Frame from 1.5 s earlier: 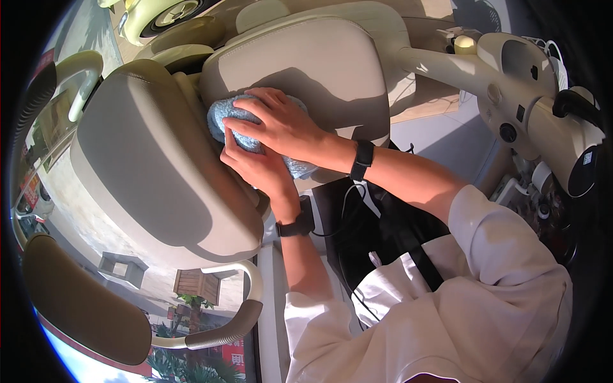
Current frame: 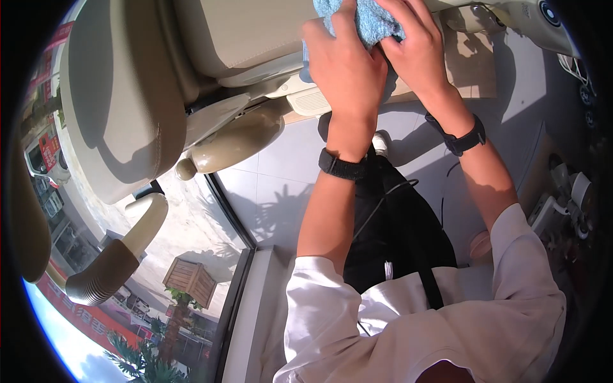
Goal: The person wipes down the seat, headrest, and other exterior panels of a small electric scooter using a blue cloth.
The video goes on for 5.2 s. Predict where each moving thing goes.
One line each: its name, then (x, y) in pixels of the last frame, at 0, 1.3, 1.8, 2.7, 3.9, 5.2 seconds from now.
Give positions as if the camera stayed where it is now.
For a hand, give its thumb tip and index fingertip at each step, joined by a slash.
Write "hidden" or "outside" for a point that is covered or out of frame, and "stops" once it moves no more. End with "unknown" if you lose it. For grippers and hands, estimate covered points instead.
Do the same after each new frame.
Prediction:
blue cloth: (362, 24) (248, 135) (228, 143) (443, 272) (560, 257) (588, 205)
left hand: (369, 37)/(344, 1) (259, 141)/(252, 123) (234, 153)/(219, 135) (433, 273)/(455, 262) (559, 254)/(562, 258) (587, 200)/(589, 205)
right hand: (388, 28)/outside (261, 146)/(259, 124) (233, 150)/(222, 138) (431, 280)/(456, 271) (555, 259)/(559, 261) (588, 204)/(589, 210)

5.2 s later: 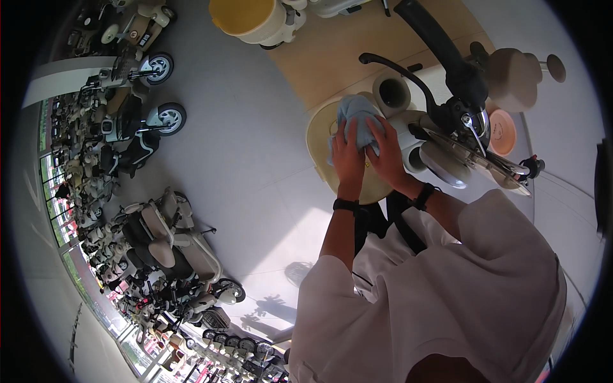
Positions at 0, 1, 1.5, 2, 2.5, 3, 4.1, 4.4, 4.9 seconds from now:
blue cloth: (358, 123) (344, 114) (373, 177) (341, 115) (357, 174) (356, 131) (347, 123) (334, 132) (363, 120)
left hand: (362, 144)/(355, 119) (349, 141)/(339, 116) (367, 195)/(372, 180) (350, 131)/(342, 109) (353, 194)/(357, 179) (363, 158)/(356, 134) (342, 108)/(340, 99) (323, 130)/(319, 124) (357, 103)/(359, 97)
right hand: (370, 146)/(369, 120) (355, 139)/(342, 112) (383, 202)/(376, 178) (363, 134)/(352, 106) (371, 198)/(362, 174) (374, 158)/(363, 131) (345, 103)/(345, 89) (328, 125)/(324, 116) (366, 96)/(369, 90)

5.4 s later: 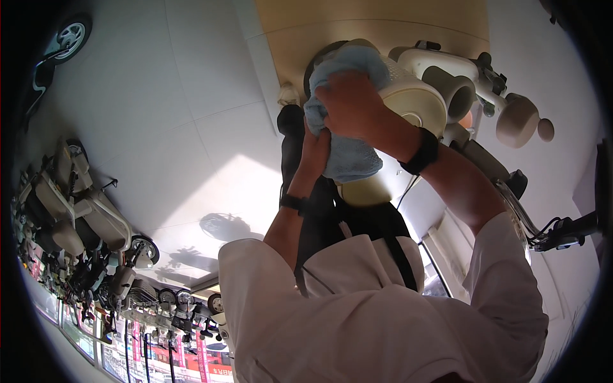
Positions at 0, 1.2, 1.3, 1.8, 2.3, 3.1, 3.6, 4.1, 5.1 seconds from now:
blue cloth: (343, 115) (349, 153) (351, 157) (377, 176) (379, 167) (495, 268) (509, 238) (501, 231) (513, 202)
left hand: (326, 123)/(317, 103) (351, 174)/(334, 152) (355, 177)/(336, 156) (383, 189)/(360, 183) (372, 182)/(379, 177) (471, 267)/(492, 278) (509, 235)/(535, 228) (500, 233)/(518, 230) (508, 202)/(519, 195)
right hand: (332, 116)/(327, 97) (343, 183)/(330, 175) (345, 188)/(332, 184) (373, 195)/(374, 201) (382, 188)/(395, 182) (471, 271)/(491, 277) (505, 245)/(535, 243) (491, 225)/(516, 219) (508, 206)/(521, 197)

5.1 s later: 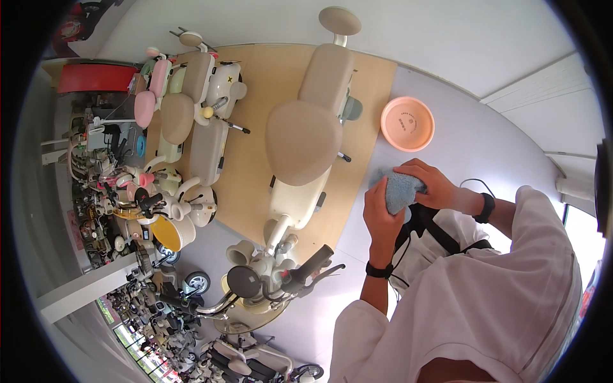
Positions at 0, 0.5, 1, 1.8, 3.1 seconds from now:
blue cloth: (398, 191) (321, 127) (300, 126) (317, 114) (290, 156)
left hand: (398, 200)/(383, 178) (339, 143)/(316, 134) (324, 146)/(302, 150) (341, 120)/(318, 123) (274, 172)/(276, 173)
right hand: (414, 196)/(394, 169) (350, 130)/(321, 122) (325, 148)/(301, 137) (342, 128)/(324, 111) (272, 167)/(258, 160)

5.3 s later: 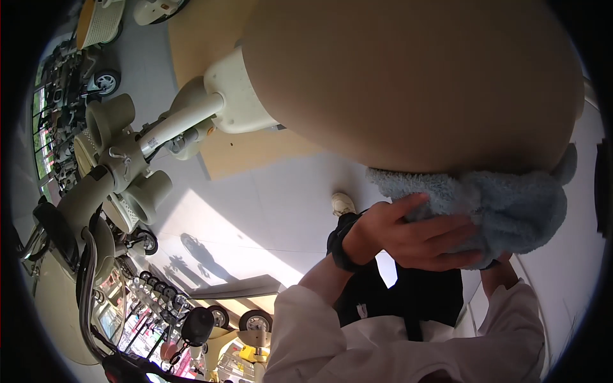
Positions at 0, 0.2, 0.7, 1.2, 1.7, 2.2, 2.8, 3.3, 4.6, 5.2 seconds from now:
blue cloth: (479, 211) (439, 205) (347, 113) (288, 82) (316, 65) (254, 85) (301, 60) (277, 59) (262, 98) (275, 92)
left hand: (455, 237)/(477, 235) (403, 219)/(418, 219) (333, 137)/(346, 139) (274, 109)/(267, 91) (298, 75)/(297, 54) (242, 98)/(231, 83) (312, 43)/(302, 22) (266, 63)/(257, 47) (259, 86)/(246, 73) (274, 114)/(264, 99)
right hand: (454, 214)/(495, 192) (422, 206)/(443, 174) (357, 137)/(341, 130) (288, 106)/(277, 83) (307, 70)/(309, 45) (247, 96)/(239, 77) (311, 41)/(320, 16) (270, 60)/(273, 32) (264, 85)/(266, 58) (289, 114)/(277, 92)

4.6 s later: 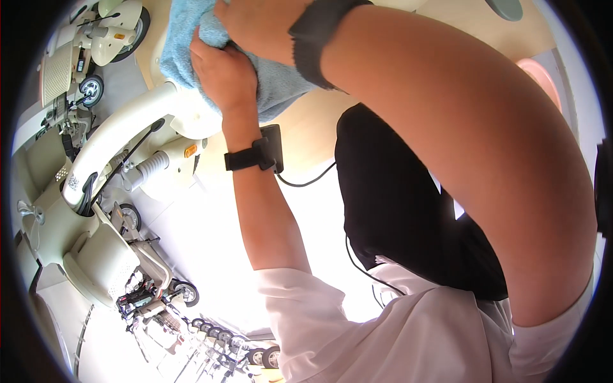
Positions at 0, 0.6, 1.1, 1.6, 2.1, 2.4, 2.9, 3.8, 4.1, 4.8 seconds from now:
blue cloth: (239, 57) (255, 38) outside (248, 32) outside (277, 8) (220, 60) outside (233, 51) outside
left hand: (228, 40)/(201, 28) (266, 78)/(240, 53) (296, 47)/(275, 12) (259, 63)/(232, 40) (351, 6)/outside (287, 59)/(258, 28) (238, 96)/(207, 83) (334, 60)/(300, 18) (261, 105)/(225, 81) (371, 32)/outside
right hand: (233, 33)/outside (291, 69)/(258, 35) (319, 40)/outside (278, 63)/(254, 27) (373, 13)/outside (307, 50)/(282, 5) (241, 90)/(220, 67) (348, 38)/outside (260, 77)/(237, 61) (397, 27)/outside

